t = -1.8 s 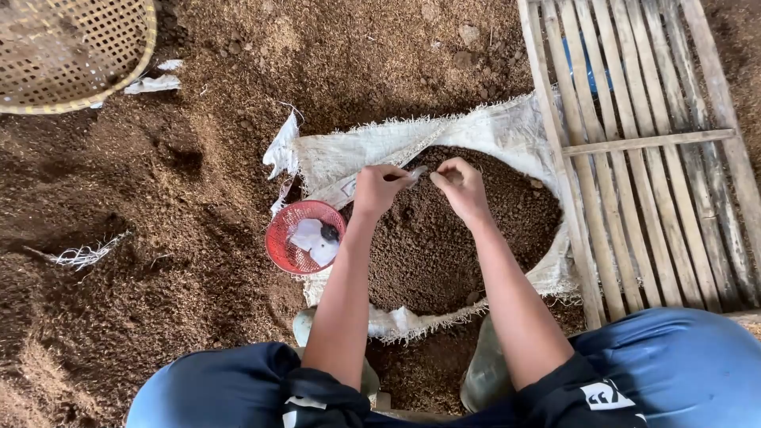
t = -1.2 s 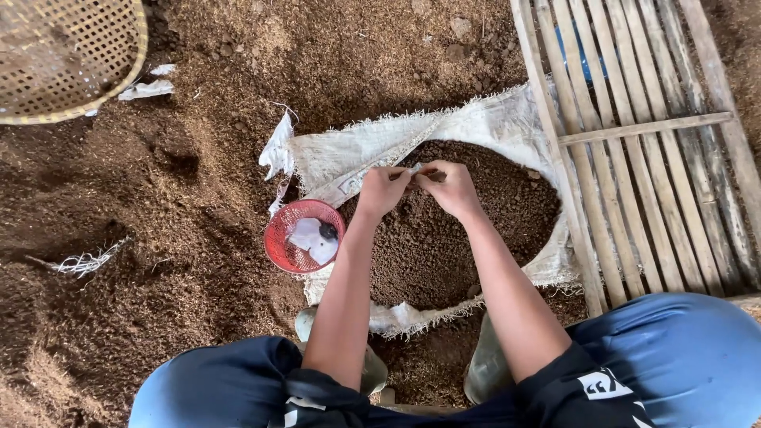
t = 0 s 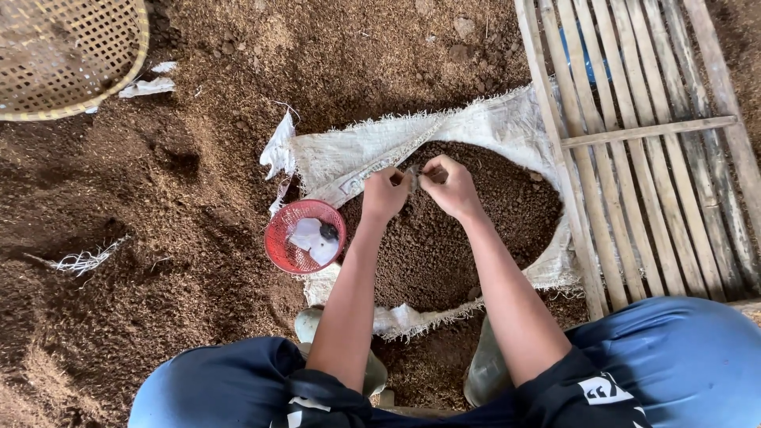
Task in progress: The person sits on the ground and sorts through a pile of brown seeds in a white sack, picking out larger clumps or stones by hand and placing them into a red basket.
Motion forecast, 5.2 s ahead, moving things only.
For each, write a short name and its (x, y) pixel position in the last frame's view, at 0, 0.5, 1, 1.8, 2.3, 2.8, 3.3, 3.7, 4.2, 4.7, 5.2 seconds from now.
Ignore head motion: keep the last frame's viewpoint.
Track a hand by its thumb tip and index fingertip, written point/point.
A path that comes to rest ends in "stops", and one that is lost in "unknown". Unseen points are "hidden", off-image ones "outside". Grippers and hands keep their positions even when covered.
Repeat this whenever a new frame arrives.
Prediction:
small clear plastic seedling bag: (413, 180) (413, 179) (416, 176) (415, 183) (412, 182) (407, 188) (409, 186) (410, 190) (408, 190) (402, 202) (398, 202)
left hand: (409, 178)/(410, 185) (413, 185)/(416, 182) (405, 179)/(405, 182) (412, 186)/(406, 187) (402, 183)/(406, 188) (395, 194)/(408, 189) (405, 192)/(409, 191) (403, 193)/(410, 189) (404, 199)/(405, 193) (398, 205)/(398, 198) (396, 207)/(399, 201)
right hand: (416, 178)/(422, 173) (409, 178)/(413, 177) (416, 182)/(418, 173) (418, 183)/(421, 179) (412, 178)/(413, 179) (407, 182)/(413, 182) (413, 195)/(412, 187) (409, 187)/(413, 183) (411, 188)/(417, 184) (407, 254)/(403, 214) (435, 197)/(431, 190)

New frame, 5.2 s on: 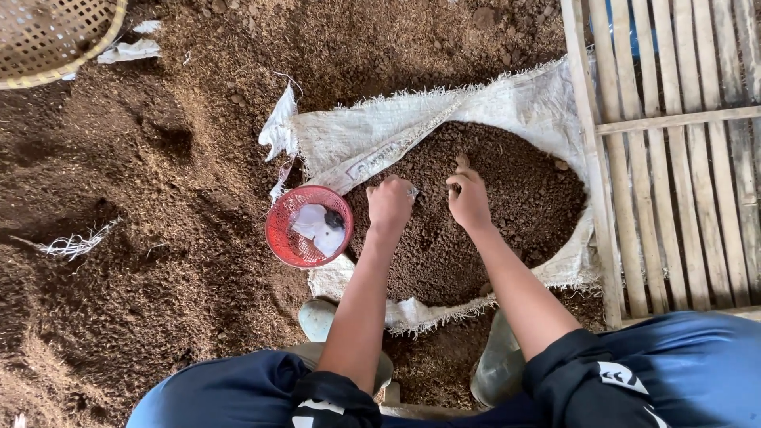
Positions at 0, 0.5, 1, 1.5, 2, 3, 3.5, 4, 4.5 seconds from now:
small clear plastic seedling bag: (411, 193) (414, 195) (415, 199) (422, 201) (424, 203) (422, 201) (419, 204) (424, 200) (419, 198)
left hand: (409, 199)/(413, 191) (412, 202)/(415, 194) (415, 206)/(416, 196) (419, 212)/(419, 200) (419, 210)/(419, 202) (416, 210)/(419, 205) (417, 213)/(418, 206) (408, 206)/(418, 210) (404, 203)/(415, 210)
right hand: (453, 189)/(449, 181) (417, 225)/(428, 210) (456, 178)/(445, 192) (461, 142)/(442, 164) (459, 137)/(440, 165) (443, 143)/(438, 170) (448, 149)/(436, 166) (413, 205)/(424, 192) (440, 191)/(434, 181)

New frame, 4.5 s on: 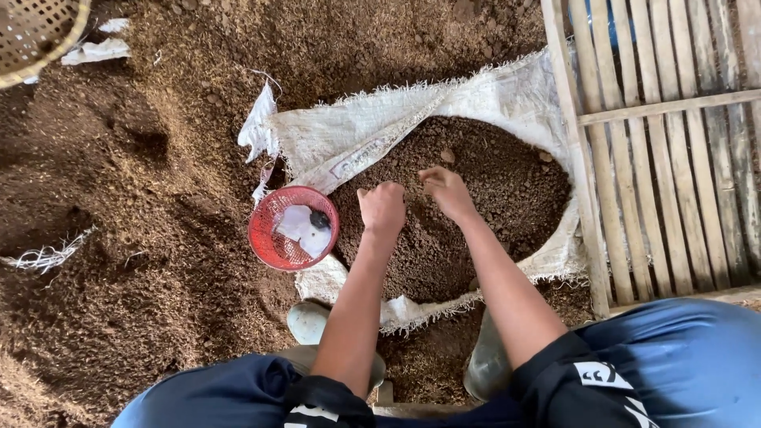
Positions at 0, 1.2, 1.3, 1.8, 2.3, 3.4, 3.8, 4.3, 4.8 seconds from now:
left hand: (388, 201)/(400, 209) (400, 211)/(407, 208) (400, 210)/(407, 209) (402, 211)/(408, 205) (402, 211)/(407, 205) (395, 208)/(404, 203) (388, 205)/(392, 194) (385, 205)/(388, 199) (394, 207)/(400, 206)
right hand: (424, 188)/(417, 179) (437, 134)/(429, 167) (437, 131)/(428, 168) (437, 130)/(429, 168) (435, 131)/(429, 166) (427, 147)/(434, 172) (417, 211)/(405, 189) (424, 228)/(407, 210) (396, 200)/(411, 188)

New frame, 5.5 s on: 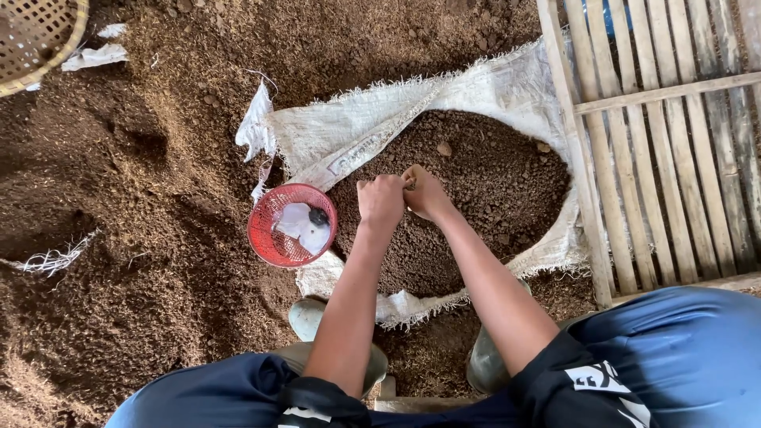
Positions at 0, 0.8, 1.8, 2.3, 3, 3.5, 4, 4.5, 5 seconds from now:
left hand: (406, 183)/(403, 206) (407, 190)/(403, 208) (406, 192)/(401, 208) (390, 206)/(397, 202) (391, 209)/(393, 201) (385, 202)/(394, 203) stops
right hand: (399, 192)/(402, 185) (400, 197)/(406, 191) (401, 204)/(402, 199) (408, 205)/(413, 191) (430, 152)/(422, 172) (419, 130)/(403, 160) (419, 130)/(411, 161) (416, 138)/(414, 162) (391, 201)/(402, 185)

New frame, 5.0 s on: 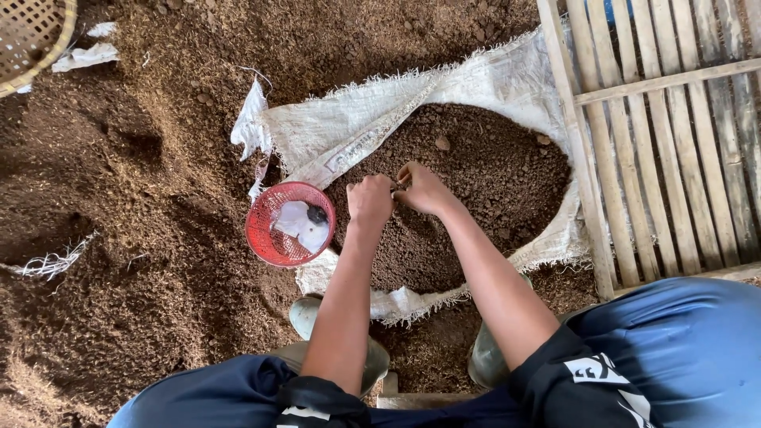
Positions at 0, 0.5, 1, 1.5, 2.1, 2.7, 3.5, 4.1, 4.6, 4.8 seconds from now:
left hand: (387, 199)/(394, 194) (398, 191)/(396, 199) (396, 190)/(397, 186) (393, 181)/(393, 185) (410, 195)/(404, 168) (406, 196)/(400, 174) (413, 211)/(410, 195) (412, 195)/(409, 175) stops
right hand: (389, 197)/(399, 181) (391, 190)/(395, 185) (395, 184)/(401, 184) (395, 181)/(401, 179) (404, 173)/(406, 171) (399, 171)/(398, 165) (396, 179)/(396, 177) (396, 180)/(398, 169) (396, 186)/(400, 172) (393, 180)/(398, 172)

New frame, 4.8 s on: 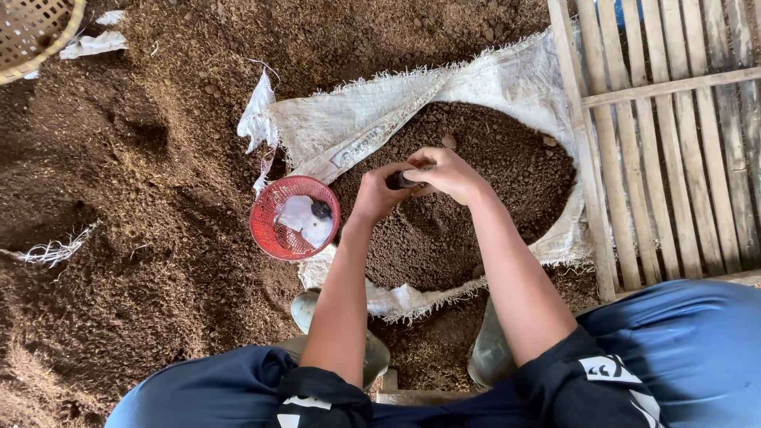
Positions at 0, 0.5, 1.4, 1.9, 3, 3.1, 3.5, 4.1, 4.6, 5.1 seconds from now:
left hand: (416, 189)/(413, 172) (414, 181)/(409, 165) (414, 191)/(410, 149) (416, 195)/(412, 170) (418, 185)/(413, 165) (420, 185)/(414, 165) (417, 183)/(411, 163) stops
right hand: (400, 176)/(405, 167) (401, 176)/(405, 165) (411, 159)/(409, 158) (403, 171)/(405, 169) (404, 179)/(411, 164) (406, 178)/(413, 162) (405, 169)/(409, 162) (405, 170)/(409, 158) (405, 176)/(412, 157) (414, 165)/(413, 157)

